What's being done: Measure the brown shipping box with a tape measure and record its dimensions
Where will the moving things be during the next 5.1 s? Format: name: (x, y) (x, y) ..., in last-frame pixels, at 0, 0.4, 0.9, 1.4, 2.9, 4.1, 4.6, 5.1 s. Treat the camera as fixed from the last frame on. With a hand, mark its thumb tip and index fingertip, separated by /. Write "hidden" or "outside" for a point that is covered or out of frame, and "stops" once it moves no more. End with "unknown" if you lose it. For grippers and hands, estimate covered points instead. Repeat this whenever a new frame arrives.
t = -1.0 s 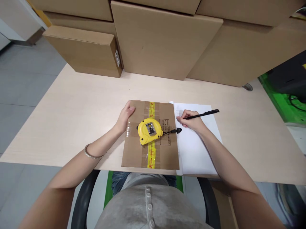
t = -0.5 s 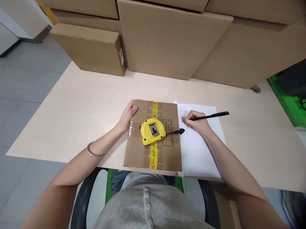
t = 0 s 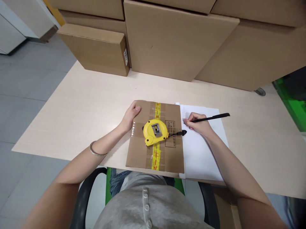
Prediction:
yellow tape measure: (155, 132) (155, 132) (155, 132) (155, 132) (155, 132) (161, 124) (186, 98) (231, 143)
black pen: (209, 118) (209, 118) (210, 116) (209, 116) (195, 106) (192, 117) stops
left hand: (141, 106)/(143, 106) (141, 105)/(143, 106) (140, 105)/(143, 106) (141, 106)/(143, 107) (141, 106)/(143, 107) (125, 167)/(123, 125) (131, 152)/(124, 137) unknown
right hand: (181, 120)/(191, 124) (181, 120)/(191, 123) (181, 120)/(191, 123) (182, 120)/(191, 122) (186, 115)/(196, 123) (158, 141)/(156, 117) (177, 103)/(178, 96) (208, 151)/(211, 137)

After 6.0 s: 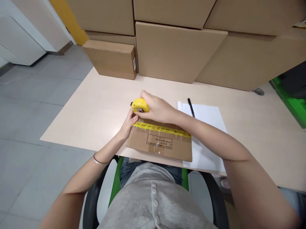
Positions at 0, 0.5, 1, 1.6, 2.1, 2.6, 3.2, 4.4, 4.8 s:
brown shipping box with yellow tape: (161, 137) (160, 133) (160, 133) (161, 134) (158, 127) (163, 132) (160, 134) (162, 132) (161, 127)
yellow tape measure: (140, 106) (206, 120) (207, 121) (159, 106) (183, 90) (187, 102) (156, 102) (197, 109) (159, 96)
left hand: (139, 115)/(140, 105) (137, 117)/(141, 104) (137, 116)/(140, 104) (137, 116)/(133, 98) (133, 121)/(127, 101) (154, 153)/(144, 127) (152, 119)/(148, 99) (152, 120)/(150, 99) unknown
right hand: (136, 113)/(144, 105) (195, 126)/(201, 118) (197, 127)/(205, 120) (154, 115)/(163, 104) (166, 97)/(177, 91) (175, 105)/(185, 98) (148, 109)/(158, 102) (184, 114)/(196, 108) (152, 104)/(163, 95)

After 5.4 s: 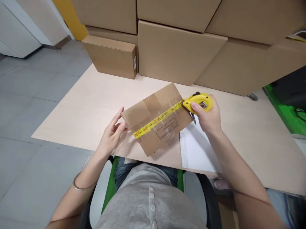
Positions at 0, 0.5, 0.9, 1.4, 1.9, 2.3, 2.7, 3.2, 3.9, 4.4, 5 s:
brown shipping box with yellow tape: (158, 120) (163, 120) (162, 125) (163, 121) (163, 122) (163, 121) (167, 125) (163, 127) (158, 129) (166, 129) (165, 130)
yellow tape measure: (199, 104) (227, 130) (145, 101) (182, 107) (218, 116) (223, 115) (160, 100) (177, 102) (168, 118) stops
black pen: (193, 116) (193, 116) (193, 116) (193, 116) (193, 116) (193, 116) (193, 116) (193, 116) (193, 116) (192, 107) (212, 114)
left hand: (125, 124)/(125, 109) (139, 141)/(135, 112) (139, 140)/(132, 98) (137, 141)/(137, 107) (136, 141)/(136, 107) (136, 140)/(135, 107) (141, 136)/(132, 93) unknown
right hand: (189, 103)/(196, 101) (217, 132)/(225, 127) (134, 113)/(150, 100) (171, 118)/(180, 108) (203, 123)/(213, 114) (207, 122)/(217, 114) (150, 113)/(162, 100) (165, 110)/(167, 94) (193, 102)/(198, 112) (189, 115)/(192, 123) (186, 117)/(192, 120)

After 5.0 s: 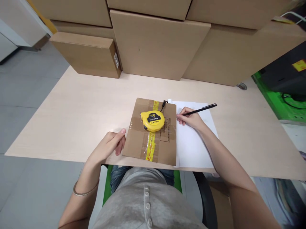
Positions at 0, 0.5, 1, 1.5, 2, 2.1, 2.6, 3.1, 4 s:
black pen: (198, 111) (195, 111) (195, 110) (196, 110) (196, 110) (196, 110) (196, 110) (197, 110) (184, 106)
left hand: (127, 129)/(120, 154) (130, 133)/(125, 145) (130, 134)/(125, 145) (130, 134)/(125, 146) (129, 134)/(125, 145) (130, 134)/(125, 146) (130, 134)/(124, 145) (129, 134)/(124, 145) (117, 140)/(123, 133)
right hand: (174, 115)/(181, 117) (173, 117)/(179, 119) (174, 117)/(180, 118) (173, 117)/(181, 118) (174, 117)/(181, 118) (174, 117)/(181, 118) (175, 117)/(181, 118) (175, 117)/(182, 118) (180, 114)/(192, 120)

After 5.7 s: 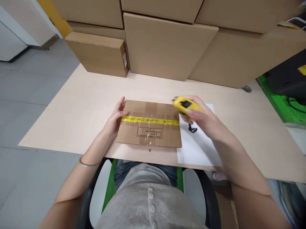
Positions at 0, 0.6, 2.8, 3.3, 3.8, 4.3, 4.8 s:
brown shipping box with yellow tape: (150, 124) (150, 127) (151, 127) (150, 129) (151, 129) (152, 128) (153, 130)
yellow tape measure: (187, 107) (137, 104) hidden (195, 121) (195, 117) (172, 109) (133, 98)
left hand: (127, 112)/(128, 99) (131, 114)/(124, 94) (129, 114)/(130, 100) (126, 106)/(128, 100) (126, 109)/(129, 105) stops
right hand: (179, 109)/(177, 104) (126, 102)/(142, 102) unknown

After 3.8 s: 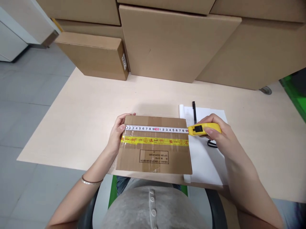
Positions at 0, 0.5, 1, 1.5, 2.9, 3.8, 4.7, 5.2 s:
brown shipping box with yellow tape: (154, 144) (155, 143) (157, 145) (156, 144) (154, 139) (156, 134) (157, 134) (160, 134)
yellow tape measure: (205, 129) (180, 125) (132, 116) (202, 129) (135, 126) (223, 124) (223, 126) (229, 129)
left hand: (126, 124)/(130, 116) (126, 124)/(131, 116) (127, 130)/(132, 115) (126, 132)/(135, 120) (115, 123)/(125, 110) (122, 124)/(129, 113) (121, 124)/(129, 113) (112, 121)/(128, 110)
right hand: (200, 125)/(202, 128) (170, 124)/(175, 124) (120, 121)/(123, 117) (210, 120)/(196, 126) (122, 126)/(144, 126) (220, 121)/(225, 124) (222, 118)/(227, 125) (226, 123)/(228, 124)

